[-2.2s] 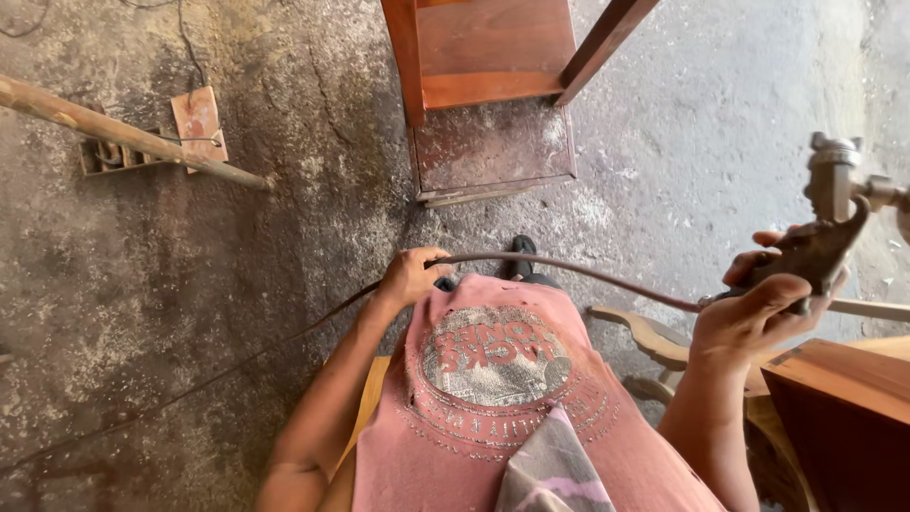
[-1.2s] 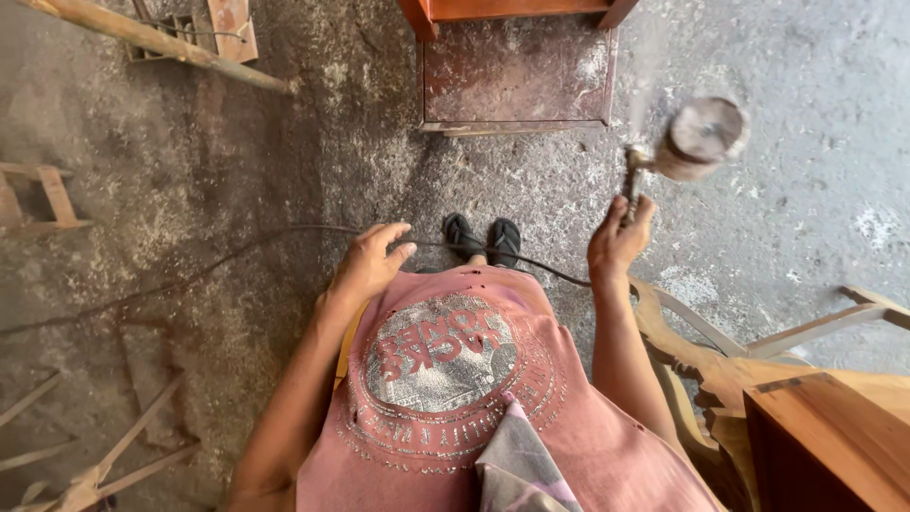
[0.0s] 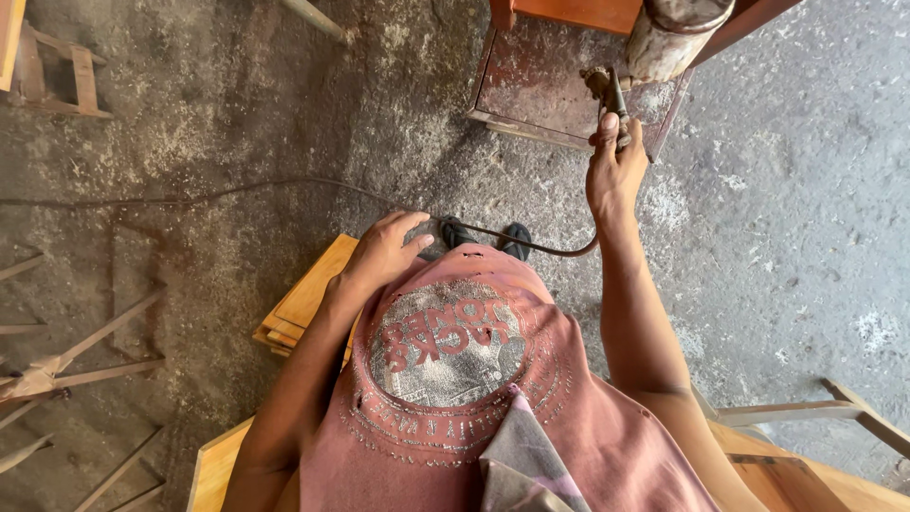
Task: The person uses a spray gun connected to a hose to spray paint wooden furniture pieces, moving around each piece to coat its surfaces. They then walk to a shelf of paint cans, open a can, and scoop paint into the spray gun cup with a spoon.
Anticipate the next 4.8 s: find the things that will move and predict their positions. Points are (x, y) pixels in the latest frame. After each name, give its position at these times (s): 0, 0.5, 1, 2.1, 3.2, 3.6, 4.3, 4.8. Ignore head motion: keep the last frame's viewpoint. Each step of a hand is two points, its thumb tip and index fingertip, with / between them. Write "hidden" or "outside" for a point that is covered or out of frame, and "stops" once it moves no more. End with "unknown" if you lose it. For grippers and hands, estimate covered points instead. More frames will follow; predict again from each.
paint spray gun with metal cup: (640, 64) (624, 76) (636, 50) (502, 127) outside outside outside outside
long air hose: (313, 179) (316, 177) (315, 171) (238, 147) outside outside outside outside
left hand: (428, 238)/(424, 215) (431, 231)/(427, 208) (427, 224)/(424, 200) (386, 148)/(387, 125) outside outside outside outside
right hand: (609, 115)/(607, 128) (598, 138)/(589, 155) (607, 109)/(591, 118) (485, 179)/(507, 162) outside outside outside outside

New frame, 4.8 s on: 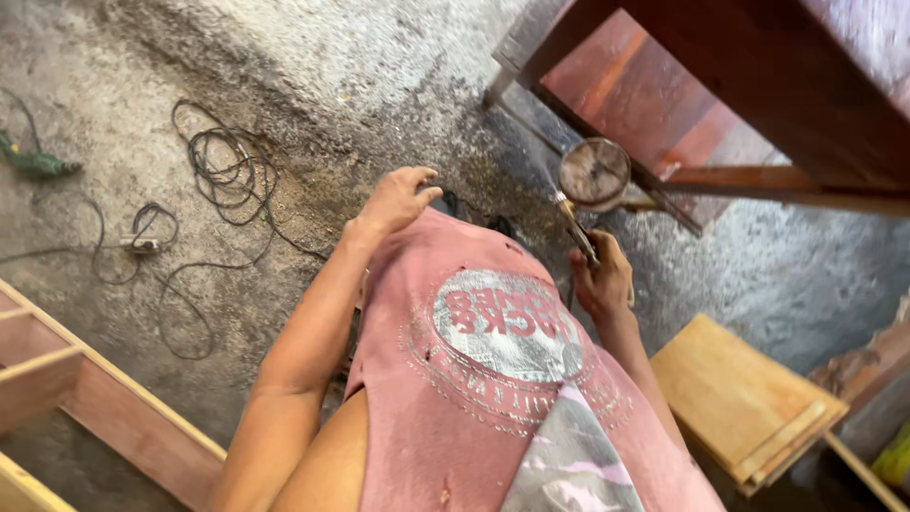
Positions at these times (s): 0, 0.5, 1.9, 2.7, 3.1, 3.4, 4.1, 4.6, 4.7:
paint spray gun with metal cup: (583, 199) (599, 254) (570, 281) (571, 354) (613, 386) (624, 392) (736, 377) (344, 306) (339, 306)
long air hose: (599, 327) (558, 366) (556, 384) (489, 309) (577, 481) (570, 473) (512, 297) (348, 199) (344, 184)
left hand: (443, 190)/(437, 170) (411, 129)/(424, 113) (433, 112)/(447, 102) (464, 178)/(483, 170) (518, 403)/(554, 420) (507, 411)/(533, 409) (459, 93)/(496, 91) (364, 62)/(394, 73) (321, 40)/(355, 52)
right hand: (573, 247)/(587, 235) (547, 271)/(540, 280) (513, 280)/(516, 284) (503, 381)/(517, 348) (536, 365)/(556, 371) (524, 361)/(545, 376) (643, 397)/(635, 356) (196, 271)/(313, 281) (208, 242)/(310, 273)

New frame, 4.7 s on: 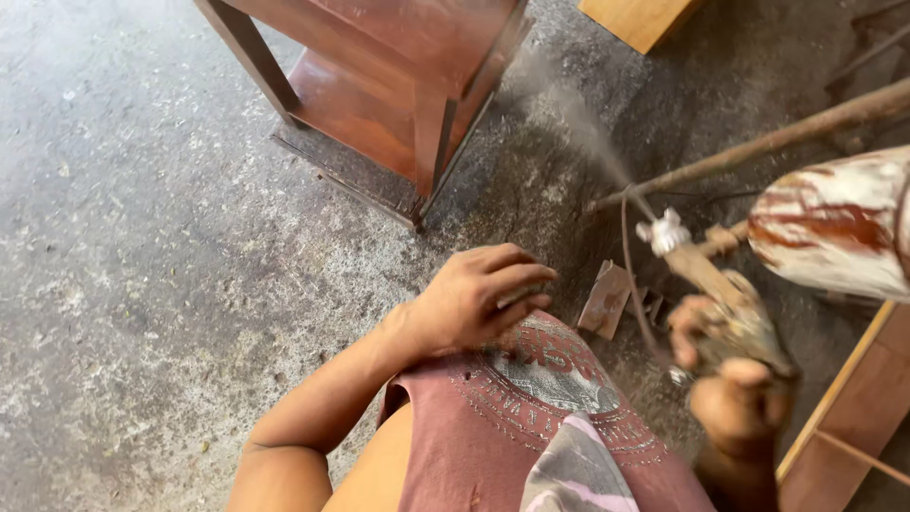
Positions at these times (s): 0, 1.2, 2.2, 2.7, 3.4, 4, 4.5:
paint spray gun with metal cup: (761, 263) (448, 280) (303, 194) (330, 155) (291, 164) (479, 282) (303, 129)
long air hose: (633, 284) (512, 278) (438, 239) (396, 206) (425, 236) (466, 213) (403, 228)
left hand: (541, 304)/(553, 276) (288, 355)/(285, 332) (249, 345)/(243, 325) (216, 346)/(211, 329) (209, 339)/(204, 322) (254, 329)/(256, 312) (215, 336)/(211, 318)
right hand: (730, 364)/(717, 301) (431, 326)/(466, 308) (301, 233)/(324, 223) (316, 209)/(340, 176) (295, 213)/(322, 212) (424, 331)/(444, 304) (265, 193)/(307, 165)

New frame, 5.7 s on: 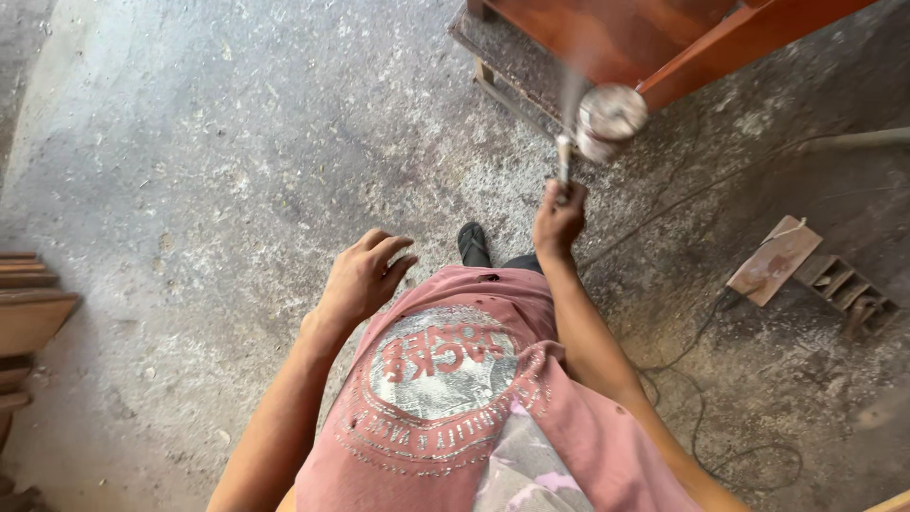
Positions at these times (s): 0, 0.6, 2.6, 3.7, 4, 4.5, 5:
paint spray gun with metal cup: (590, 142) (645, 191) outside outside outside (757, 39) outside
long air hose: (668, 210) (709, 212) (688, 126) (761, 167) (787, 149) (778, 206) (828, 162)
left hand: (415, 260)/(411, 243) (467, 255)/(466, 240) (685, 159)/(677, 158) (754, 195)/(746, 194) (778, 182)/(761, 180) (755, 221)/(748, 217) (770, 177)/(764, 171)
right hand: (553, 169)/(563, 173) (610, 234)/(618, 234) outside outside/(754, 25) outside (782, 67)/(771, 86) outside

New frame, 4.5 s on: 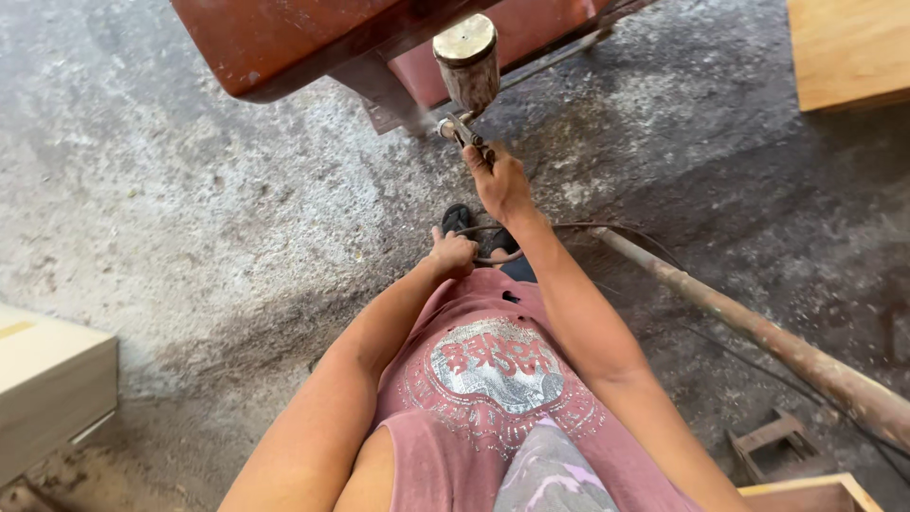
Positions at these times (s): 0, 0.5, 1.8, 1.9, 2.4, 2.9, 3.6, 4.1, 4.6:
paint spray gun with metal cup: (466, 100) (662, 60) outside outside hidden hidden hidden hidden hidden
long air hose: (498, 259) (535, 241) (691, 66) (710, 42) outside outside outside outside outside
left hand: (473, 262)/(476, 257) (491, 231)/(497, 225) (619, 78)/(621, 69) (637, 44)/(632, 29) outside outside outside outside outside
right hand: (463, 133)/(479, 149) (628, 87)/(623, 104) outside outside unknown

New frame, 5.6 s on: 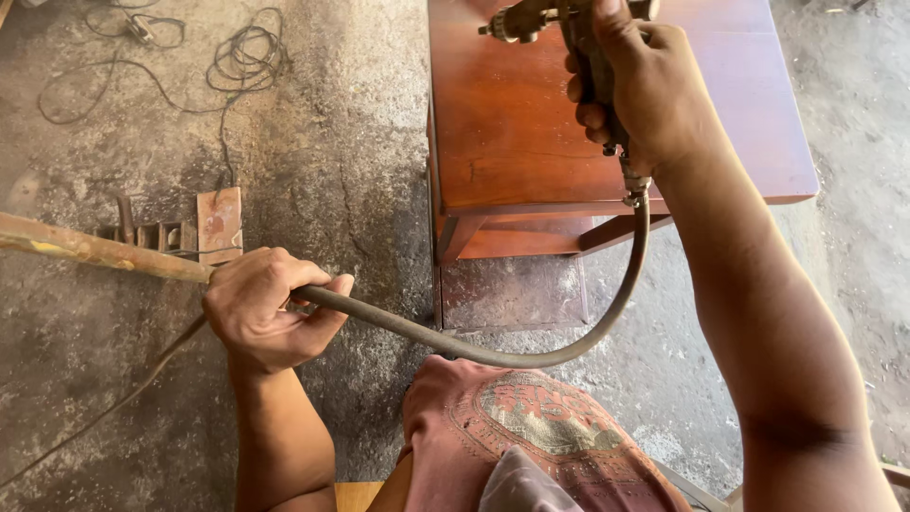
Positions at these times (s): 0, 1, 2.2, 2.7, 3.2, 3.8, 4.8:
paint spray gun with metal cup: (576, 21) (677, 14) hidden (885, 314) (631, 311) (549, 341) (646, 227)
long air hose: (441, 341) (467, 306) (477, 276) (543, 388) (511, 431) (509, 450) (653, 355)
left hand: (356, 273)/(325, 282) (399, 291)/(364, 279) (393, 295)/(374, 274) (480, 383)/(461, 360) (473, 441)/(457, 430) (491, 457)/(477, 447) (619, 355)/(607, 349)
right hand: outside/(597, 69) outside unknown

